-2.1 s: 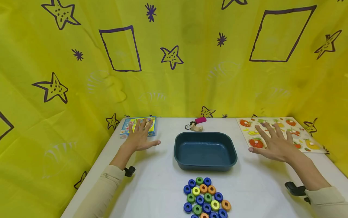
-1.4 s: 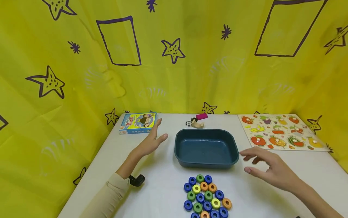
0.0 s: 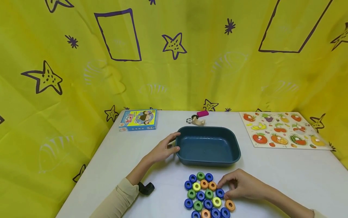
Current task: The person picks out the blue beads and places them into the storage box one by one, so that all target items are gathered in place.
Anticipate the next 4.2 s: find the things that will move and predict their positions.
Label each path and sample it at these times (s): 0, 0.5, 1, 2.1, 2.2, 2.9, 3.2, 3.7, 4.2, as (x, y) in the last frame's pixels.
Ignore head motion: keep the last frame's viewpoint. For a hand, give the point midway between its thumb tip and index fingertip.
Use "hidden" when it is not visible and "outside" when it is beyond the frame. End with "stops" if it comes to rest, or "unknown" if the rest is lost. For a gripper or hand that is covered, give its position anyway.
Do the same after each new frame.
blue ring bead: (220, 193) (210, 163) (186, 149) stops
right hand: (224, 193) (214, 163) (190, 148) (212, 166) (214, 170) (212, 177) stops

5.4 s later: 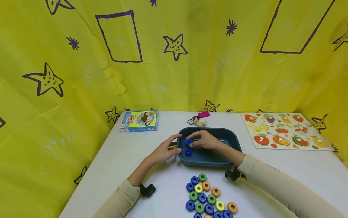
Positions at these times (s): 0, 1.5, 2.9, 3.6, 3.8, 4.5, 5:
blue ring bead: (228, 214) (228, 215) (199, 142) (197, 144) stops
right hand: (191, 143) (232, 210) (202, 142) (199, 143) (200, 144) (226, 212) outside

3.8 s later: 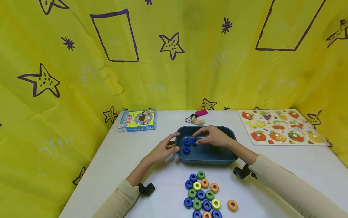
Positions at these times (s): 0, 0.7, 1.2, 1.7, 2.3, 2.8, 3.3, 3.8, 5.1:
blue ring bead: (216, 214) (216, 214) (216, 214) (218, 213) (206, 154) (196, 149) stops
right hand: (198, 142) (225, 208) (222, 217) (222, 213) (209, 157) (198, 149) (198, 151) (209, 176) (209, 211)

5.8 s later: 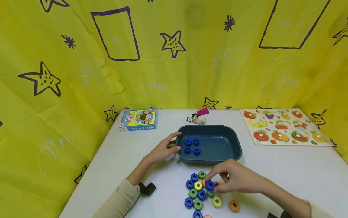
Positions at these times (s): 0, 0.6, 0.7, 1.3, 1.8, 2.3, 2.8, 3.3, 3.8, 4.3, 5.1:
blue ring bead: (210, 186) (204, 140) stops
blue ring bead: (202, 195) (202, 195) (202, 195) (202, 195) (202, 195) (202, 195) (202, 196) (203, 199) (206, 165) (204, 146) (206, 150)
right hand: (212, 186) (207, 142) (206, 141) (206, 141) (208, 170) (208, 196) (205, 198) (204, 201) (210, 166) (207, 146) (207, 148)

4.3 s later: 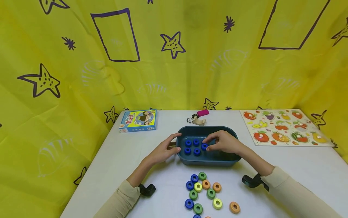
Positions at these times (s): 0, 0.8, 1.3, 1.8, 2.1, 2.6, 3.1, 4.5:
blue ring bead: (197, 217) (197, 217) (197, 217) (197, 217) (196, 216) (197, 217) (193, 207) (193, 145)
right hand: (207, 147) (208, 149) (200, 198) outside outside outside (195, 205) (195, 146)

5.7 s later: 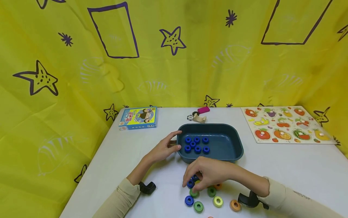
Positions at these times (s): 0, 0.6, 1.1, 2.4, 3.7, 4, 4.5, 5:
blue ring bead: (189, 200) (189, 200) (187, 186) (202, 142) hidden (202, 144) stops
right hand: (191, 188) (190, 201) (190, 187) (205, 143) (196, 162) (192, 182) stops

